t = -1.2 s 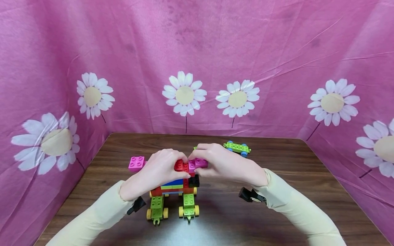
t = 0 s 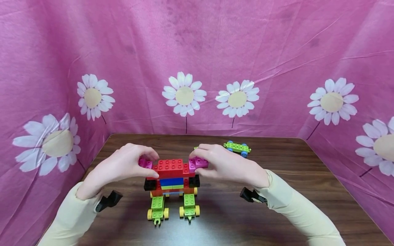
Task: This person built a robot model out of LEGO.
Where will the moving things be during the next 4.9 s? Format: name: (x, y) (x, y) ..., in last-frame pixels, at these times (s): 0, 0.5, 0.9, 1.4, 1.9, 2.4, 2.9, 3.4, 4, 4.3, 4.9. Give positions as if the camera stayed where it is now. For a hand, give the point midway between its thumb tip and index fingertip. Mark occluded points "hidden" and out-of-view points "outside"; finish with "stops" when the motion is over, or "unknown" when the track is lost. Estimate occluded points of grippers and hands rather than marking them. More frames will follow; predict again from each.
multicolored LEGO robot model: (172, 185) (176, 184) (190, 186) (203, 189) (206, 193) stops
small red LEGO brick: hidden hidden (201, 156) (201, 156) (201, 156) (201, 156) (201, 156) (201, 156) (202, 155) (207, 158) (229, 166)
small lime green LEGO brick: (198, 149) (198, 149) (198, 149) (198, 149) (198, 149) (198, 149) (198, 149) (198, 149) (199, 149) (205, 152) (227, 160)
left hand: (162, 170) (167, 170) (182, 172) (196, 176) (199, 180) (198, 181) (191, 180) stops
right hand: (196, 169) (201, 169) (218, 171) (233, 175) (237, 179) (237, 178) (235, 147) (206, 153) (204, 155) (210, 158) (234, 166)

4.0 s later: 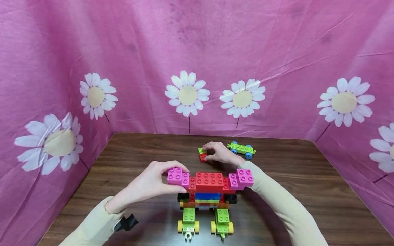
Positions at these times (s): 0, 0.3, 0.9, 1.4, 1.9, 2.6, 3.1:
small red LEGO brick: (203, 157) (209, 160) (232, 170) (251, 171) (253, 173) stops
small lime green LEGO brick: (201, 150) (208, 153) (230, 163) (247, 164) stops
right hand: (207, 156) (213, 159) (238, 169) (255, 171) (259, 174) stops

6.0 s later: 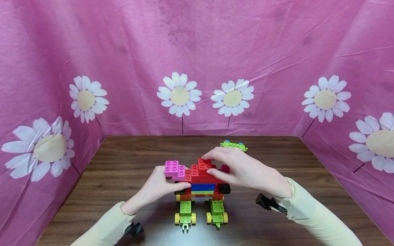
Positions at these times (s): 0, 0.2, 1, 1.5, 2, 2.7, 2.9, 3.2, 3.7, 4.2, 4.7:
right hand: (209, 169) (208, 170) (207, 171) (208, 172) (208, 172) (208, 173) (212, 168) (235, 143) (249, 153) (247, 162) (251, 163)

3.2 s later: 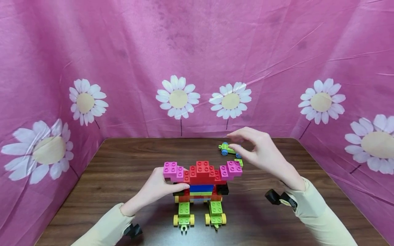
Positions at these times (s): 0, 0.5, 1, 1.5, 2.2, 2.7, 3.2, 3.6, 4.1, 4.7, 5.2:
small lime green LEGO brick: (239, 161) (239, 161) (239, 161) (242, 162) (234, 138) (212, 147) (203, 155) stops
right hand: (233, 145) (247, 155) (245, 164) (249, 165) (242, 140) (219, 147) (209, 158) (207, 158) (207, 159) stops

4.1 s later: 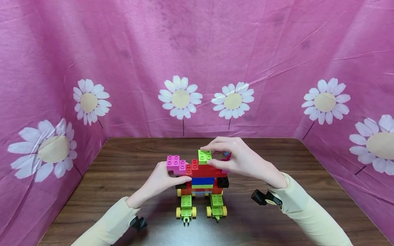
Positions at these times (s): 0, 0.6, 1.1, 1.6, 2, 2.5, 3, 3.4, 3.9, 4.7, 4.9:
green LEGO car base with blue wheels: (227, 154) (227, 154) (227, 154) (227, 154) (227, 154) (227, 154) (233, 147) (233, 148) (234, 146) hidden (210, 127)
right hand: (209, 159) (208, 159) (208, 161) (208, 159) (229, 131) (241, 143) (242, 150) (243, 154) (244, 151) (238, 132) (234, 131)

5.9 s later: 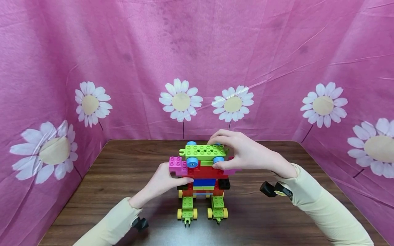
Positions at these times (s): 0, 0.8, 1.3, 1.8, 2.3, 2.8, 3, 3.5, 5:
multicolored LEGO robot model: (204, 185) (204, 185) (203, 185) (204, 184) (203, 184) (204, 184) (204, 184) (204, 185) (205, 172)
small red LEGO brick: (206, 169) (206, 169) (206, 169) (206, 169) (206, 169) (206, 169) (206, 169) (206, 169) (208, 155)
small lime green LEGO brick: (206, 163) (206, 163) (206, 163) (206, 163) (206, 163) (206, 163) (206, 163) (206, 163) (209, 149)
green LEGO car base with blue wheels: (204, 152) (205, 153) (206, 152) (206, 152) (205, 152) (206, 152) (206, 152) (206, 151) (208, 141)
right hand: (215, 159) (213, 158) (210, 156) (209, 156) (208, 156) (208, 157) (208, 156) (209, 155) (213, 143)

